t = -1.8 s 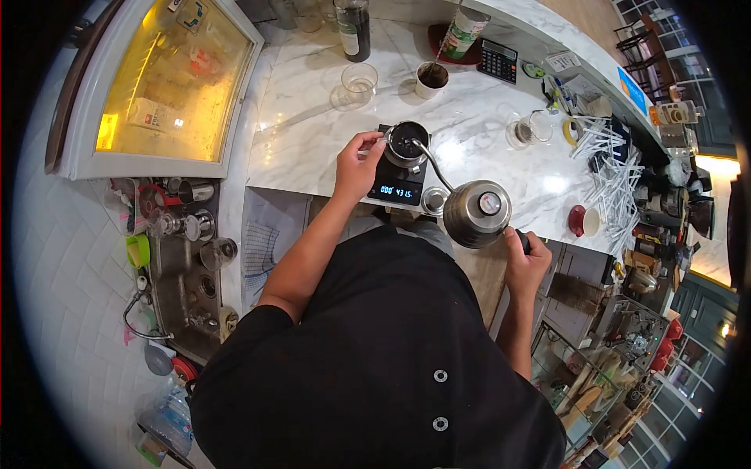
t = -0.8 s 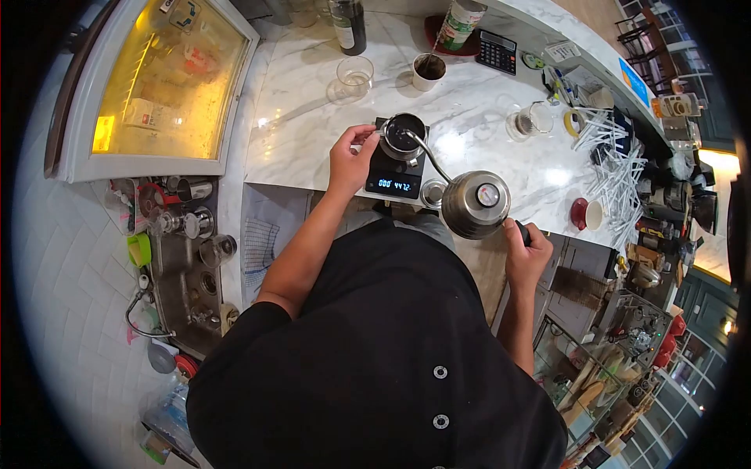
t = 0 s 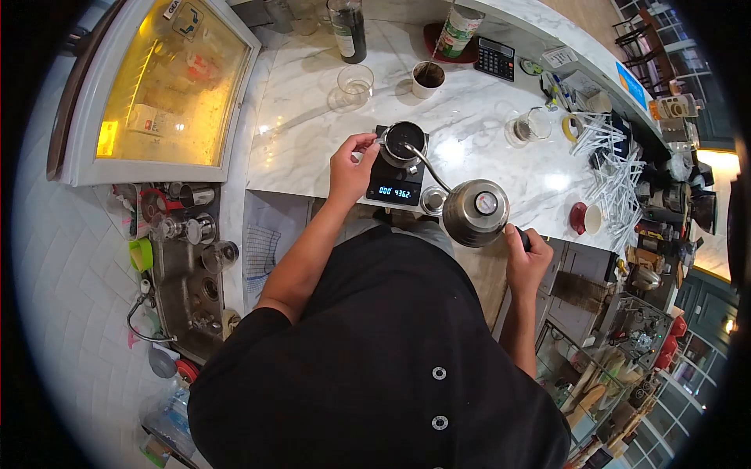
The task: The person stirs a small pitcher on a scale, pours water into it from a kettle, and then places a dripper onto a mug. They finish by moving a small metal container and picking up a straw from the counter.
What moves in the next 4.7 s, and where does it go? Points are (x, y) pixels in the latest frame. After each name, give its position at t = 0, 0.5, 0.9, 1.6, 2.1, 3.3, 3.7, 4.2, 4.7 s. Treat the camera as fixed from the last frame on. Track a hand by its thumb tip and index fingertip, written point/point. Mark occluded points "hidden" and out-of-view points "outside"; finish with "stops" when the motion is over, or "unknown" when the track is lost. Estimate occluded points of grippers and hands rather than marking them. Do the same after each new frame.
steel gooseneck kettle: (475, 212) (473, 203) (481, 192) (488, 150) (482, 141) stops
round steel filter lid: (433, 200) (433, 200) (433, 200) (433, 200) (433, 200) (433, 200) (436, 200) (436, 198) (438, 155)
left hand: (376, 146)/(374, 137) (377, 147)/(375, 139) (365, 153)/(359, 140) (361, 155)/(353, 146) (368, 172)/(360, 163) (357, 189)/(344, 173) (348, 191)/(339, 172) (353, 179)/(345, 161) (368, 153)/(365, 142)
right hand: (510, 226)/(516, 246) (512, 224)/(515, 245) (522, 210)/(520, 233) (518, 165)/(515, 187) (510, 152)/(509, 173) (442, 222)/(449, 207) (430, 217)/(441, 213) (439, 213)/(432, 217) (459, 172)/(451, 177)

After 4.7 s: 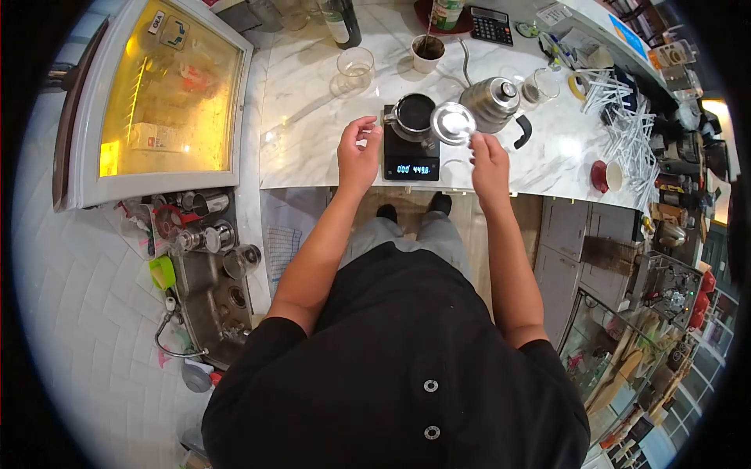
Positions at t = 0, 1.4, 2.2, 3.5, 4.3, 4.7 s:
round steel filter lid: (452, 123) (415, 112) stops
glass coffee server with dark residue: (539, 87) (539, 87) (539, 87) (546, 185) (370, 191) (333, 105)
left hand: (380, 130)/(375, 120) (382, 189)/(373, 172) (510, 203)/(500, 185) (481, 225)/(472, 215) (335, 243)/(329, 234) (298, 196)/(294, 189)
right hand: (476, 137)/(468, 144) (487, 169)/(476, 178) (579, 165)/(575, 166) (554, 212)/(563, 163) (374, 219)/(357, 164) (335, 124)/(320, 80)

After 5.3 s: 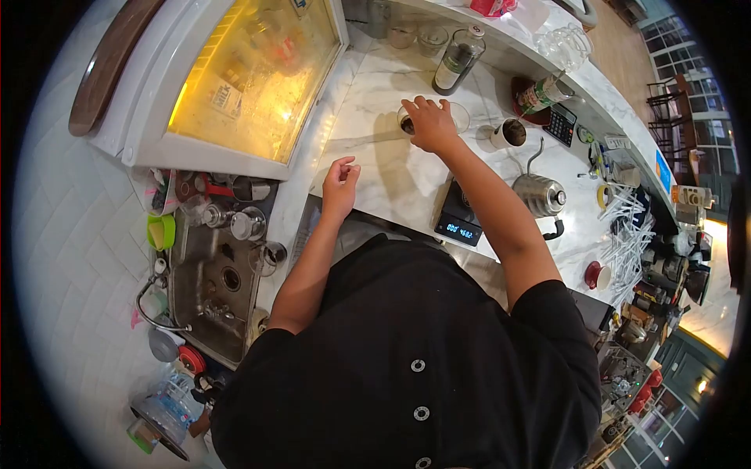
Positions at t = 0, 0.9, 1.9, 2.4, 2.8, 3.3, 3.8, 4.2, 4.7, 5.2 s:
glass coffee server with dark residue: (411, 122) (416, 117) (372, 136) (395, 154) stops
empty clear glass: (458, 117) (449, 118) (393, 109) (408, 123) stops
left hand: (357, 167)/(354, 159) (377, 160)/(369, 146) (379, 156)/(349, 128) (402, 176)/(377, 144) (394, 185)/(365, 154) (389, 237)/(371, 210) (413, 296)/(409, 275) (470, 299)/(468, 286) (527, 298)/(527, 286) (551, 290)/(549, 280)
right hand: (419, 132)/(406, 103) (451, 140)/(457, 97) (411, 124)/(391, 89) (430, 130)/(406, 104) (444, 131)/(430, 92) (513, 230)/(525, 206) (481, 318)/(490, 302) (551, 320)/(552, 313) (594, 285)/(590, 284) (592, 283)/(587, 284)

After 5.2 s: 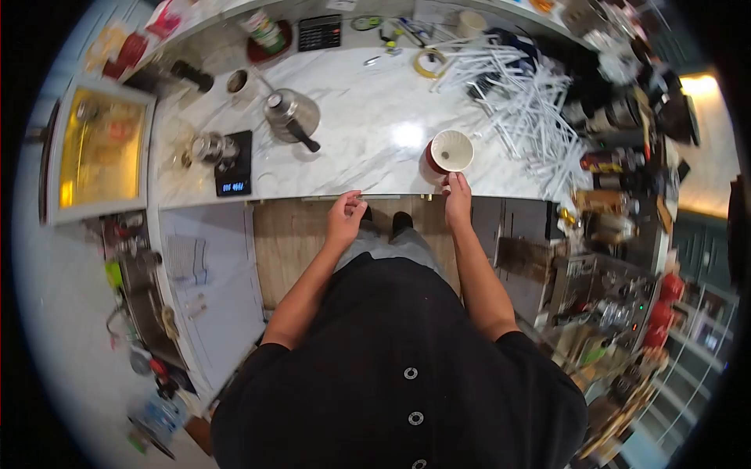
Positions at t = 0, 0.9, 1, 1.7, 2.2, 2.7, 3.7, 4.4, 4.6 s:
red and white ceramic dripper: (449, 154) (260, 253) (245, 267) (164, 256) (91, 211) hidden hidden hidden hidden
left hand: (365, 204)/(360, 193) (279, 301)/(272, 295) (270, 309)/(262, 304) (192, 274)/(189, 268) (121, 238)/(118, 231) (72, 238)/(69, 229) (72, 236)/(69, 231) (80, 237)/(77, 231) (81, 239)/(83, 224)
right hand: (452, 173)/(443, 177) (281, 260)/(280, 266) (263, 271)/(263, 277) (172, 258)/(178, 263) (96, 206)/(103, 215) unknown

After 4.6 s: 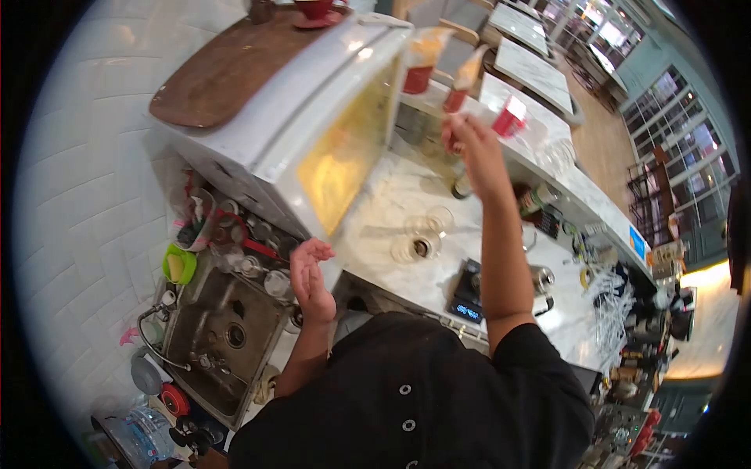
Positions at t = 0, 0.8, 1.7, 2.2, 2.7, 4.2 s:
perforated steel holder: hidden hidden (662, 269) (662, 269) (662, 269) (597, 319)
left hand: (313, 265)/(315, 239) (485, 334)/(486, 322) (532, 346)/(533, 337) (565, 345)/(563, 338) (601, 325)/(598, 318) (572, 325)/(568, 318)
right hand: (455, 119)/(444, 127) (543, 335)/(536, 336) (578, 347)/(573, 347) (615, 335)/(610, 335) (656, 303)/(657, 304) (600, 333)/(611, 315)

